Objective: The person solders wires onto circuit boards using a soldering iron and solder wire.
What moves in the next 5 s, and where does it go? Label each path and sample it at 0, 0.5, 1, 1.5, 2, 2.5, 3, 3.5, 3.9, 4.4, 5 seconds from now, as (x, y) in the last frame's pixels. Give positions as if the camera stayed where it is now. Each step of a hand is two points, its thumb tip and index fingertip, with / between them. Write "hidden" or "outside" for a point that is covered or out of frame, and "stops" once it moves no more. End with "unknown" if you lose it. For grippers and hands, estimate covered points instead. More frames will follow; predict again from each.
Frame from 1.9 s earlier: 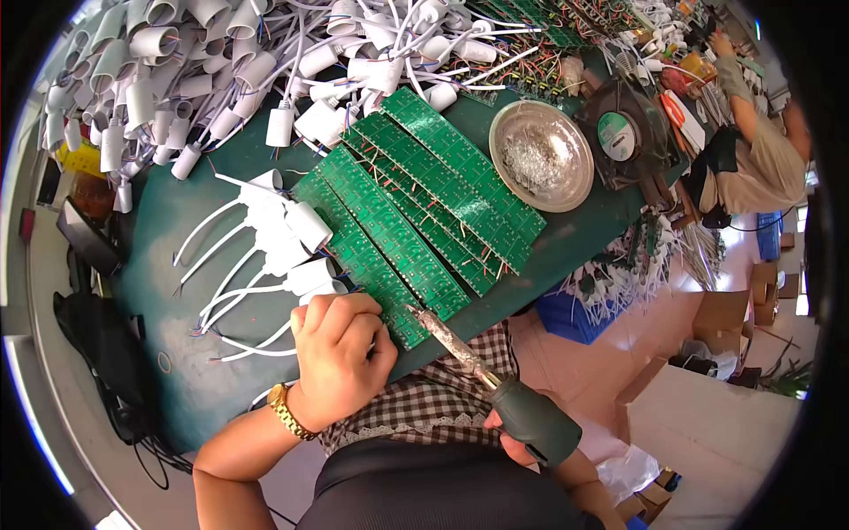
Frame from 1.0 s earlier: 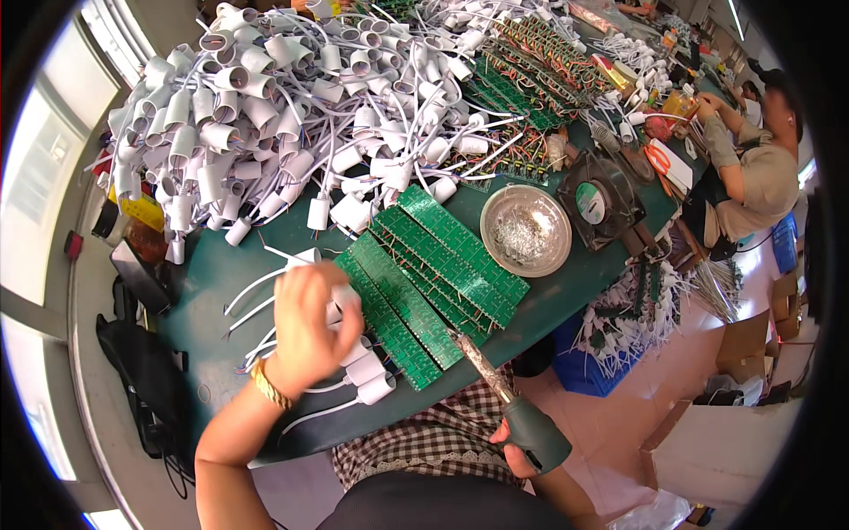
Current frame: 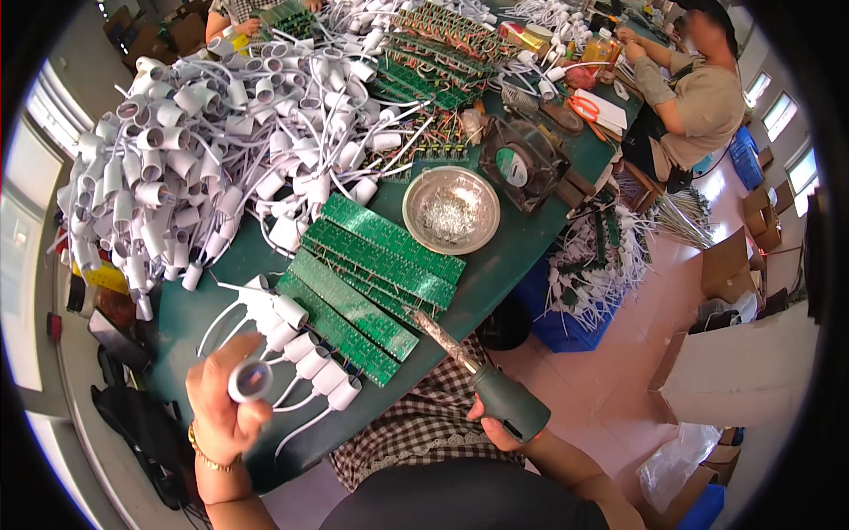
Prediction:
dark green soldering gun: (501, 396) (500, 407) (508, 404) (516, 402) (512, 428) (510, 440) (503, 445) (518, 418) (525, 442) (515, 442) (509, 446)
white lamp socket with cable: (251, 382) (352, 417) (368, 441) (313, 391) (326, 387) (337, 398) (339, 401) (343, 402) (340, 403) (342, 405) (347, 406)
left hand: (286, 402)/(251, 342) (366, 424)/(368, 411) (376, 451)/(371, 444) (317, 402)/(319, 397) (338, 395)/(342, 388) (350, 395)/(348, 390) (351, 396)/(350, 390) (351, 395)/(350, 389) (348, 395)/(348, 387) (351, 398)/(350, 396) (354, 398)/(353, 395)
right hand: (478, 418)/(481, 404) (471, 432)/(467, 422) (477, 427)/(474, 412) (482, 435)/(481, 404) (483, 425)/(469, 434) (482, 457)/(486, 451) (488, 448)/(482, 443) (487, 455)/(475, 433) (497, 450)/(499, 455) (489, 453)/(492, 448) (487, 457)/(480, 440)

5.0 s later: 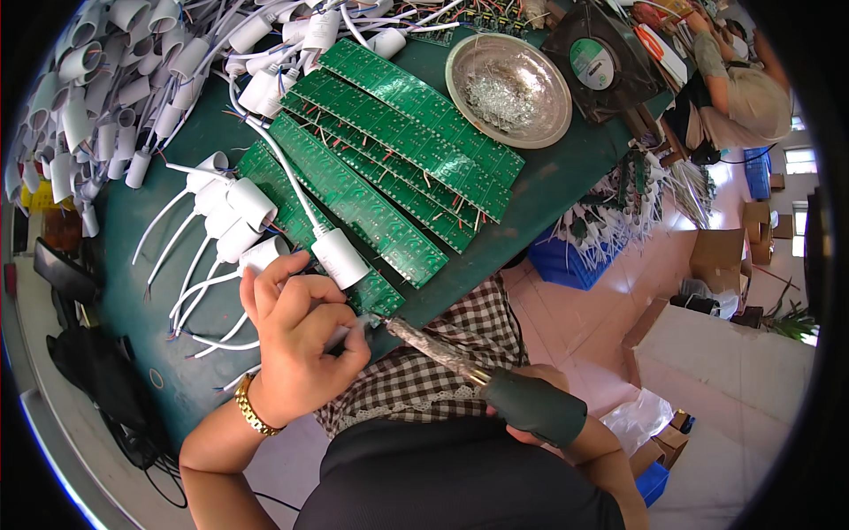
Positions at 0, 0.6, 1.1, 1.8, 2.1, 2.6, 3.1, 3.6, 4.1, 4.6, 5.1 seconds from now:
dark green soldering gun: (520, 399) (553, 374) (554, 351) (636, 365) (616, 410) (619, 389) (643, 340) (649, 331) (642, 299) (601, 264) (559, 229)
green circuit strip with white sockets: (316, 236) (316, 236) (317, 242) (630, 408) (736, 182) (704, 224) hidden hidden hidden hidden hidden
green circuit board strip: (358, 201) (358, 201) (358, 201) (358, 201) (358, 201) (358, 203) (358, 204) (374, 201) (374, 201) (374, 201) (383, 211)
white lamp socket with cable: (340, 258) (340, 258) (340, 258) (654, 458) (751, 185) hidden hidden hidden hidden hidden hidden
white lamp socket with cable: hidden hidden hidden hidden hidden hidden hidden hidden (207, 108) (217, 117) (276, 152)
left hand: (344, 329)/(344, 328) (345, 328)/(347, 329) (278, 186)/(253, 153) (690, 289)/(579, 219) (727, 153)/(732, 163) (510, 350)/(556, 300) (350, 259)/(377, 240) (276, 12)/(280, 9) (137, 226)/(124, 229) (235, 125)/(230, 116) (307, 164)/(294, 152)
right hand: (493, 407)/(488, 387) (513, 405)/(502, 387) (528, 390)/(508, 349) (630, 359)/(628, 348) (615, 398)/(614, 390) (615, 378)/(613, 371) (633, 334)/(631, 322) (635, 331)/(631, 310) (623, 319)/(609, 288) (574, 303)/(554, 262) (523, 272)/(506, 228)

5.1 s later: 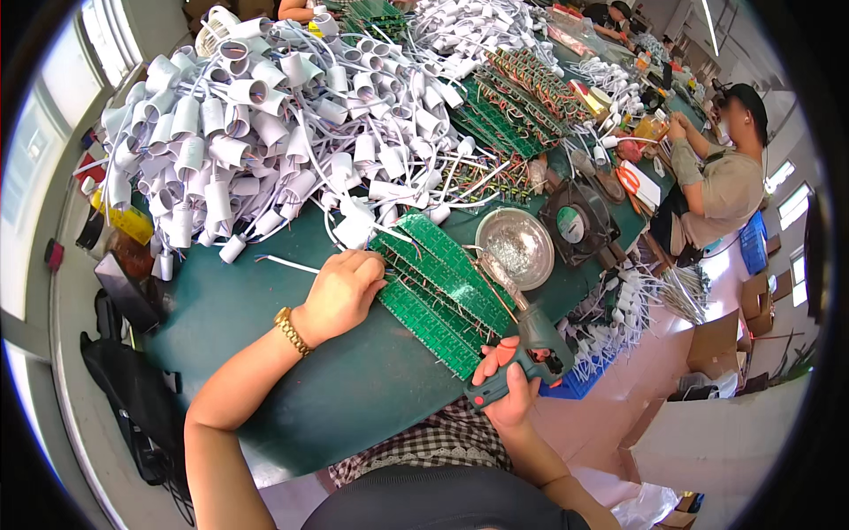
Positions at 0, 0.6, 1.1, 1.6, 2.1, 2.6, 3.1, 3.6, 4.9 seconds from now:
dark green soldering gun: (539, 338) (478, 364) (576, 285) (530, 246) (477, 351) (483, 367) (480, 363) (492, 347) (493, 358)
green circuit board strip: (427, 325) (394, 332) stops
white lamp socket with cable: (361, 274) (310, 295) (327, 289) (338, 305) (342, 318) stops
left hand: (379, 286)/(376, 278) (323, 292)/(326, 284) (331, 288)/(331, 276) (339, 295)/(335, 291) stops
right hand: (515, 365)/(505, 339) (459, 399)/(447, 375) (559, 330)/(545, 293) (509, 289)/(497, 267) (451, 388)/(447, 366) (462, 391)/(460, 383) (460, 387)/(456, 379) (464, 380)/(458, 363) (461, 389)/(458, 378)

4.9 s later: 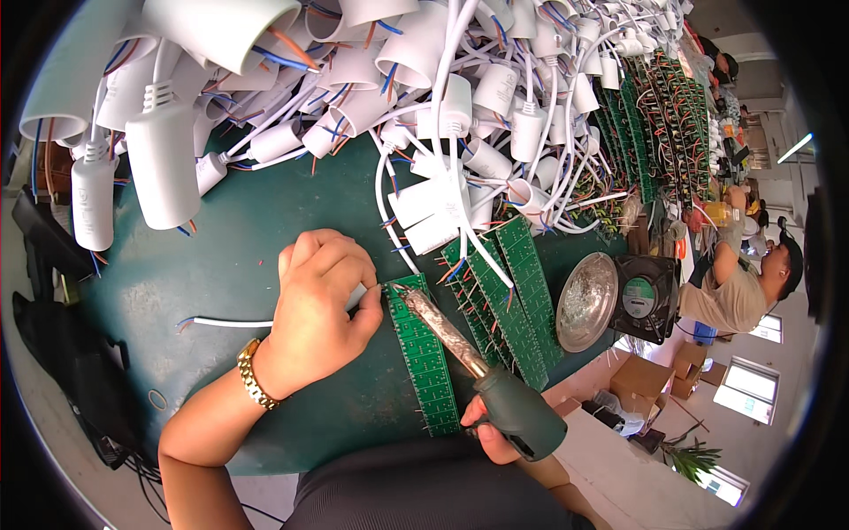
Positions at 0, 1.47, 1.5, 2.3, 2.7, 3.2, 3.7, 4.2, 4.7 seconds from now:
dark green soldering gun: (512, 405) (533, 404) (531, 404) (503, 400) (490, 412) (490, 412) (488, 413) (495, 414) (496, 411)
white lamp socket with cable: (353, 297) (339, 272) stops
white lamp socket with cable: hidden (183, 304) (158, 298) (345, 330) (347, 302) (348, 304) (349, 306) hidden hidden
left hand: (361, 294)/(366, 287) (207, 326)/(170, 288) (163, 318)/(134, 283) (362, 324)/(373, 317) (358, 305)/(369, 295) stops
right hand: (470, 426)/(468, 410) (498, 430)/(499, 402) (495, 429)/(496, 405) (469, 423)/(469, 396) (468, 422)/(462, 412) (454, 433)/(456, 416) (455, 436)/(454, 420) (459, 435)/(459, 426) (455, 433)/(456, 416)

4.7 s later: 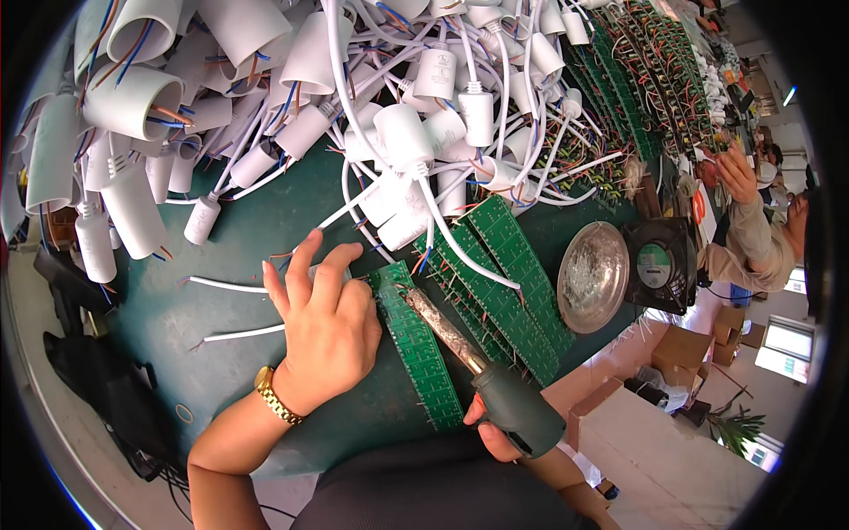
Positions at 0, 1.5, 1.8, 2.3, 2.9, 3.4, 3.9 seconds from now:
dark green soldering gun: (511, 401) (511, 404) (516, 405) (534, 407) (548, 418) (543, 414) (508, 398)
white lamp socket with cable: hidden hidden hidden hidden (429, 131) (285, 355) (353, 323)
left hand: (356, 304)/(357, 300) (357, 304)/(356, 303) (352, 302)/(353, 301) (357, 295)/(354, 290) (428, 129)/(395, 106) (310, 370)/(299, 349) (365, 326)/(374, 321)
right hand: (469, 427)/(469, 409) (476, 423)/(475, 412) (466, 427)/(471, 412) (488, 429)/(493, 402) (508, 438)/(510, 422) (504, 435)/(508, 414) (475, 429)/(474, 402)

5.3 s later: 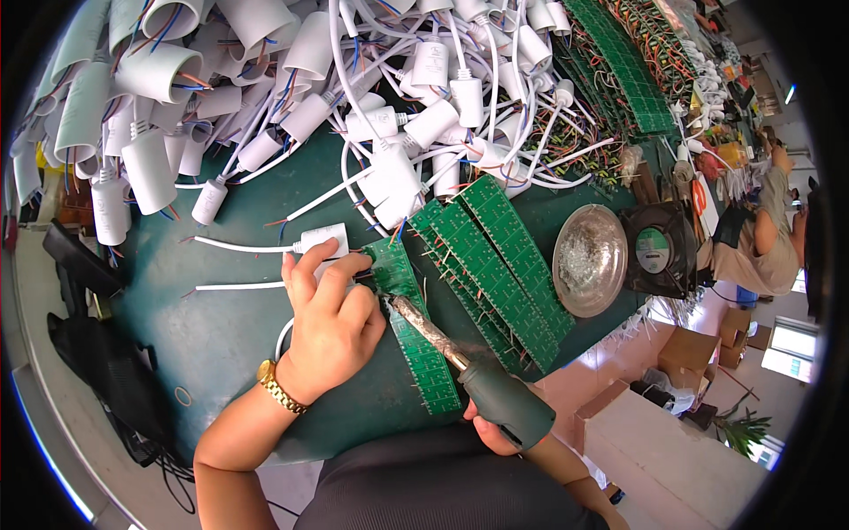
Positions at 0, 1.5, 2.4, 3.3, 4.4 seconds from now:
dark green soldering gun: (497, 395) (513, 396) (505, 398) (537, 392) (506, 400)
white lamp socket with cable: (210, 203) (210, 203) (210, 203) (210, 203) (360, 331)
left hand: (362, 304)/(361, 305) (358, 305)/(362, 302) (366, 300)/(364, 293) (248, 229)/(219, 200) (366, 329)/(369, 314)
right hand: (472, 411)/(471, 404) (478, 417)/(477, 403) (472, 408)/(480, 408) (493, 421)/(492, 384) (474, 418)/(473, 403)

